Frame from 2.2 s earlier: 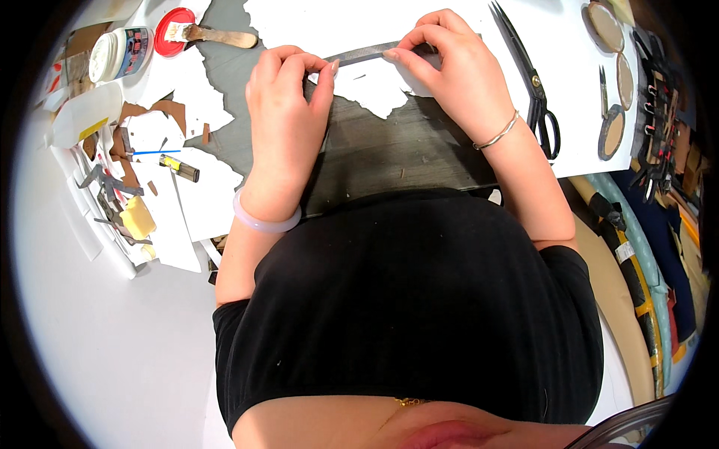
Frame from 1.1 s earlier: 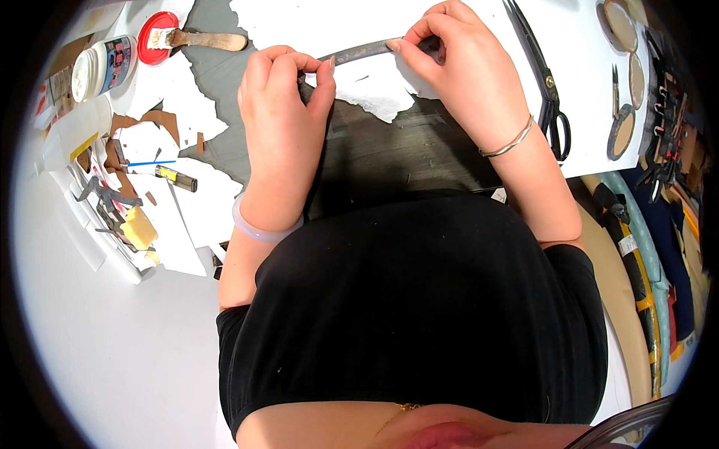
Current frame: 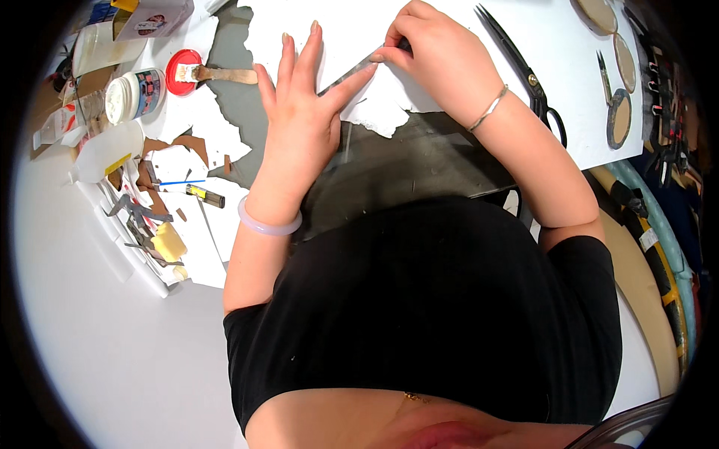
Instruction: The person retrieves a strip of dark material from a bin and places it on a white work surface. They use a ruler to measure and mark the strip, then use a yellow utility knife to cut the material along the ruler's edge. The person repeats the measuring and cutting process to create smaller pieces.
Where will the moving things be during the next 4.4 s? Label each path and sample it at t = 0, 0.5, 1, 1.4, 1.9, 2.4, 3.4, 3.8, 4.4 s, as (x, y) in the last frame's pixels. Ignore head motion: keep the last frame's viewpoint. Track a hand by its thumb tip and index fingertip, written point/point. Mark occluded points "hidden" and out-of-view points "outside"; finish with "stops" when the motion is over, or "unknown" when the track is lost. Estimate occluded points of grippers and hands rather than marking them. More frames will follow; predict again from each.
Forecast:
dark gray strip of material: (359, 67) (348, 48) (346, 67) (346, 66) (348, 65) (349, 70) (353, 66) stops
left hand: (321, 98)/(373, 69) (328, 94)/(355, 57) (347, 99)/(365, 52) (355, 109)/(344, 49) (352, 106)/(345, 51) (351, 115)/(356, 57) (356, 113)/(353, 48) (351, 109)/(358, 51) unknown
right hand: (388, 52)/(403, 47) (372, 20)/(381, 6) (381, 93)/(357, 86) (387, 99)/(358, 96) (388, 106)/(368, 101) (366, 45)/(359, 35) (360, 34)/(365, 28) (357, 30)/(364, 18) (356, 37)/(357, 24)

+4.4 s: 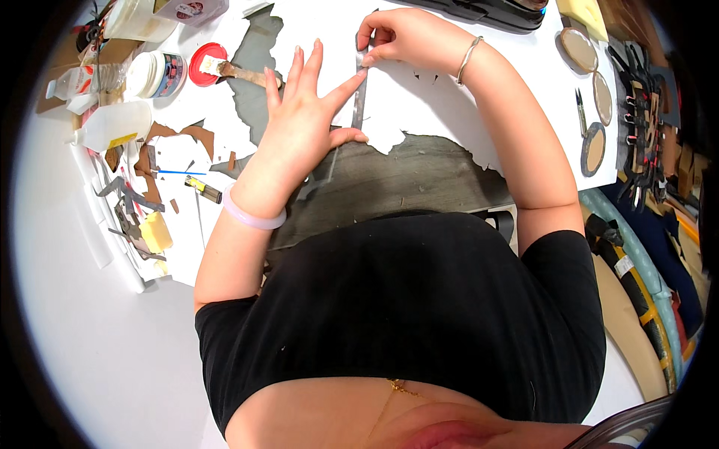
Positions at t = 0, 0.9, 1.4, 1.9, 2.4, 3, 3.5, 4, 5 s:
dark gray strip of material: (361, 85) (362, 80) (362, 77) (360, 71) (363, 75) (363, 77) (359, 71) (355, 59) (343, 75)
yellow-handled mini iron: hidden hidden hidden hidden hidden hidden hidden outside (355, 8)
right hand: (368, 63)/(370, 51) (367, 50)/(374, 45) (365, 49)/(374, 42) (373, 33)/(378, 27) (398, 113)/(370, 100) (396, 127)/(371, 115) (394, 144)/(375, 131) outside unknown

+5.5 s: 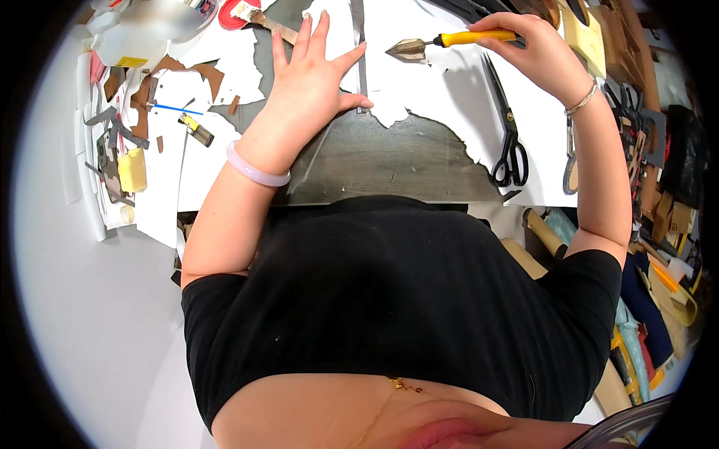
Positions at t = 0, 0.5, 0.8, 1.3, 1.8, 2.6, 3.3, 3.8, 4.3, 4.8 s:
yellow-handled mini iron: (447, 39) (436, 42) (433, 41) (439, 41) (426, 45) (432, 37) stops
left hand: (362, 99)/(365, 45) (360, 98)/(356, 44) (361, 95)/(356, 40) (358, 91)/(348, 35) (358, 92)/(353, 32) stops
right hand: (484, 44)/(476, 30) (474, 46)/(472, 41) (457, 44)/(457, 40) (462, 46)/(456, 42) (450, 48)/(449, 35) (457, 43)/(453, 34) (395, 96)/(373, 74) (399, 94)/(374, 68) (399, 97)/(375, 73) (394, 87)/(368, 62)

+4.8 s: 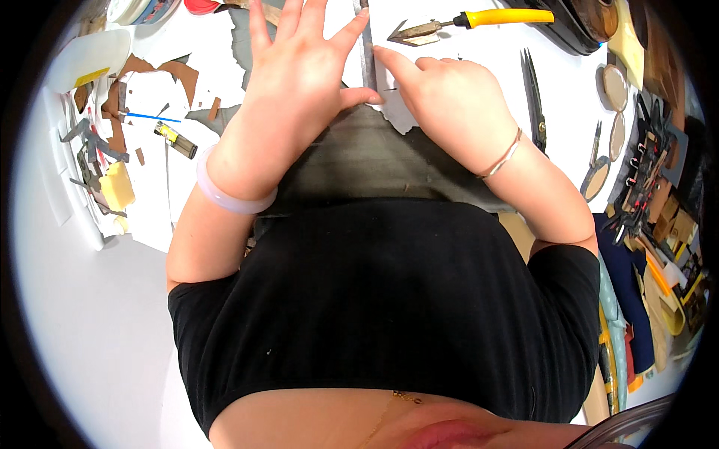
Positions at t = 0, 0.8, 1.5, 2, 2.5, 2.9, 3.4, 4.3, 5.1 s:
yellow-handled mini iron: (466, 19) (468, 25) (466, 40) (449, 36) (442, 33) (443, 44) (443, 59) (444, 75) (443, 91)
right hand: (414, 80)/(382, 48) (486, 38)/(481, 16) (486, 54)/(495, 43) (477, 49)/(479, 30) (468, 45)/(477, 32) (472, 56)/(479, 43) (477, 68)/(484, 57) (476, 85)/(481, 72) (478, 99)/(480, 88)

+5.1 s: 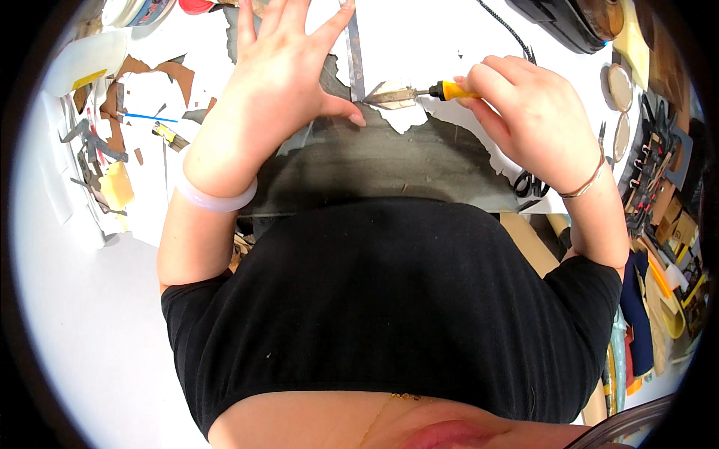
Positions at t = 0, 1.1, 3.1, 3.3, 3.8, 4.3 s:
dark gray strip of material: (353, 36) (354, 28) (362, 64) (360, 67) (384, 66) (386, 61)
yellow-handled mini iron: (442, 91) (455, 41) hidden hidden hidden hidden
left hand: (352, 106)/(349, 1) (360, 80)/outside (351, 129)/(361, 107) (355, 128)/(362, 113) (358, 112)/(362, 102) (365, 102)/(385, 73)
right hand: (477, 98)/(480, 87) (487, 53)/(498, 42) unknown

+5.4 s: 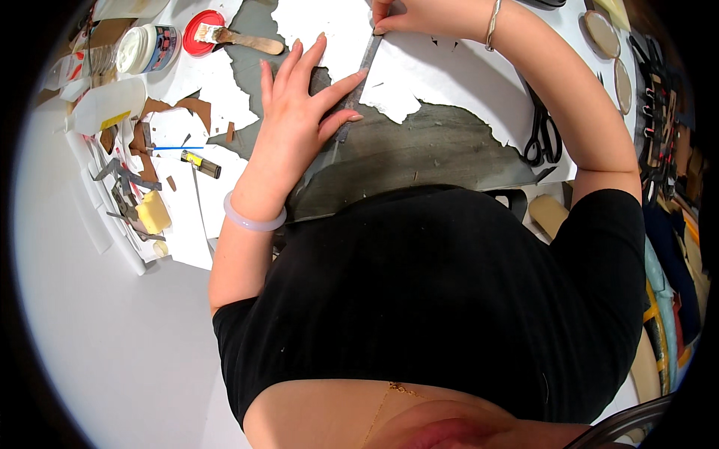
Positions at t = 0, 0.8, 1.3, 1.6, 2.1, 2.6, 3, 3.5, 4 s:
left hand: (354, 114)/(363, 75) (356, 114)/(372, 61) (357, 111)/(384, 46) (374, 112)/(367, 35) (366, 97)/(362, 35) (374, 91)/(374, 38) (381, 100)/(380, 48) stops
right hand: (387, 26)/(389, 18) (388, 26)/(388, 17) (383, 21)/(379, 14) (400, 52)/(382, 36) (415, 118)/(387, 105) (415, 60)/(388, 44) (378, 20)/(374, 11) (374, 13)/(380, 7) (375, 12)/(382, 5)

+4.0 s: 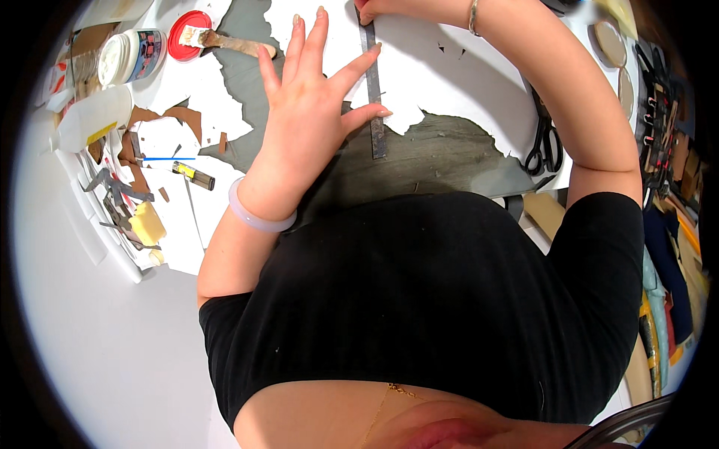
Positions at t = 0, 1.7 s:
left hand: (380, 107)/(383, 50) (379, 104)/(356, 38)

